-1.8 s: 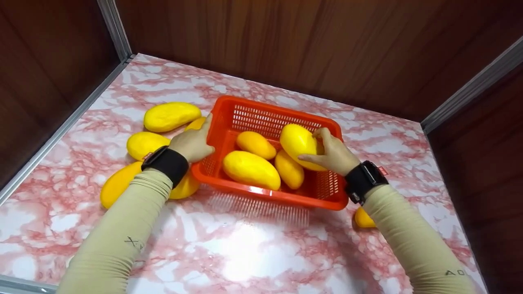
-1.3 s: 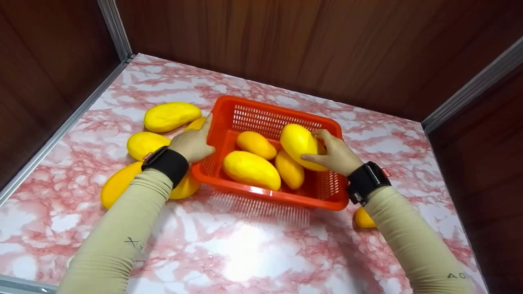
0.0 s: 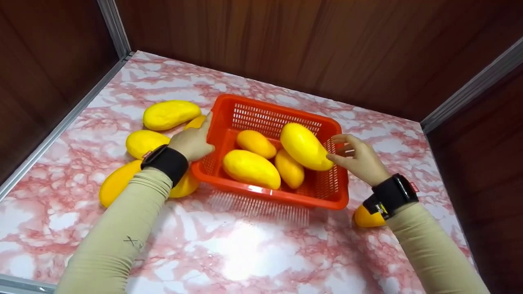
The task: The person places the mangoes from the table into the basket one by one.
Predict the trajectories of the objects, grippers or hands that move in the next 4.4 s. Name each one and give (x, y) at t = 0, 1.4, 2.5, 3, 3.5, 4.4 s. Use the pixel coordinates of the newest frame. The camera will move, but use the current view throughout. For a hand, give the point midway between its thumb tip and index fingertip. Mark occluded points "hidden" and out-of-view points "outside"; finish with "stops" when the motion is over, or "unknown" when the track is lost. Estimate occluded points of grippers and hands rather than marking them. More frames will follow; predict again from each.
small orange-yellow mango: (370, 216) (370, 216) (372, 211) (371, 212) (371, 197) (373, 169)
right hand: (333, 144) (363, 185) (368, 209) (370, 214) (374, 197) (376, 167)

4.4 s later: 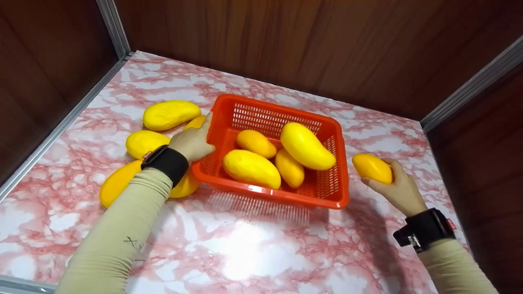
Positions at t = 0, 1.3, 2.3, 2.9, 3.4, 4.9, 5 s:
large yellow mango: (307, 146) (307, 146) (295, 138) (285, 140) stops
small orange-yellow mango: (373, 168) (320, 167) (311, 161) (307, 168) (303, 175) (297, 187) (297, 187)
right hand: (376, 167) (322, 165) (314, 159) (309, 166) (308, 173) (304, 182) (304, 183)

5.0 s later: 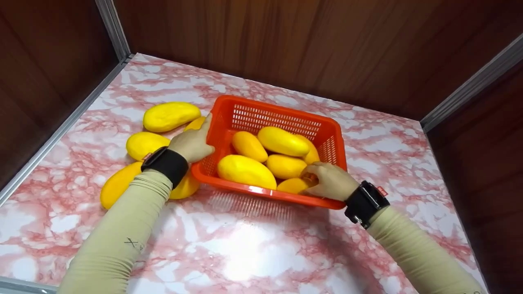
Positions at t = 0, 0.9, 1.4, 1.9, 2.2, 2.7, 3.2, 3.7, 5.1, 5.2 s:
left hand: (217, 127) (216, 127) (216, 127) (216, 127) (216, 127) (217, 127) (214, 130) (203, 128) (194, 180) (194, 180)
right hand: (304, 183) (303, 177) (324, 153) (340, 143) stops

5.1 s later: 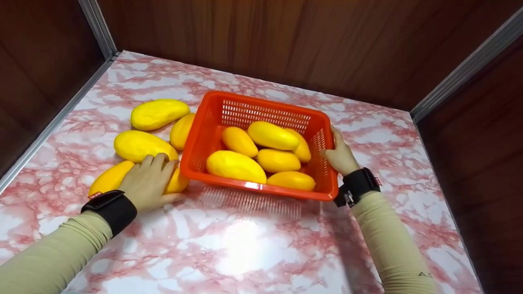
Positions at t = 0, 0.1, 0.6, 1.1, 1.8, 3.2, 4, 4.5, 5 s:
small orange-yellow mango: (166, 180) (166, 180) (167, 180) (167, 180) (165, 177) (165, 138) (186, 128) (200, 117) (220, 111)
left hand: (184, 177) (185, 177) (185, 180) (183, 180) (178, 175) (179, 131) (197, 125) (214, 115) (234, 111)

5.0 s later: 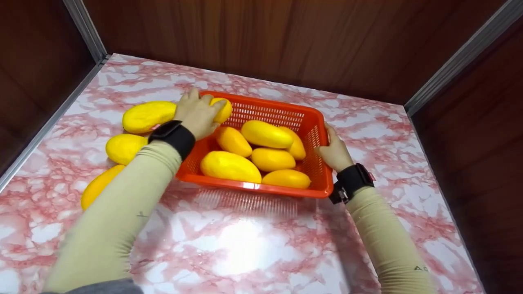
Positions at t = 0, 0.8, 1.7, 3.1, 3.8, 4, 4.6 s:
small orange-yellow mango: (212, 111) (224, 115) stops
left hand: (226, 111) (234, 110) (235, 107) (181, 115) (171, 137) (171, 139) (168, 152)

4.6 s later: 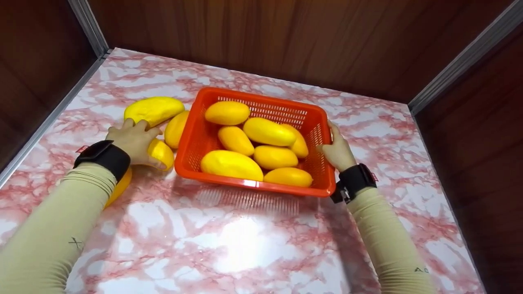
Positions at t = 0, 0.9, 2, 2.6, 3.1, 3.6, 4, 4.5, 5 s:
large yellow mango: (143, 151) (144, 150) (142, 151) (144, 141) (145, 132) (151, 119) (161, 114) (171, 113) (184, 113)
left hand: (169, 149) (166, 154) (162, 151) (163, 142) (160, 131) (161, 118) (167, 112) (179, 111) (190, 113)

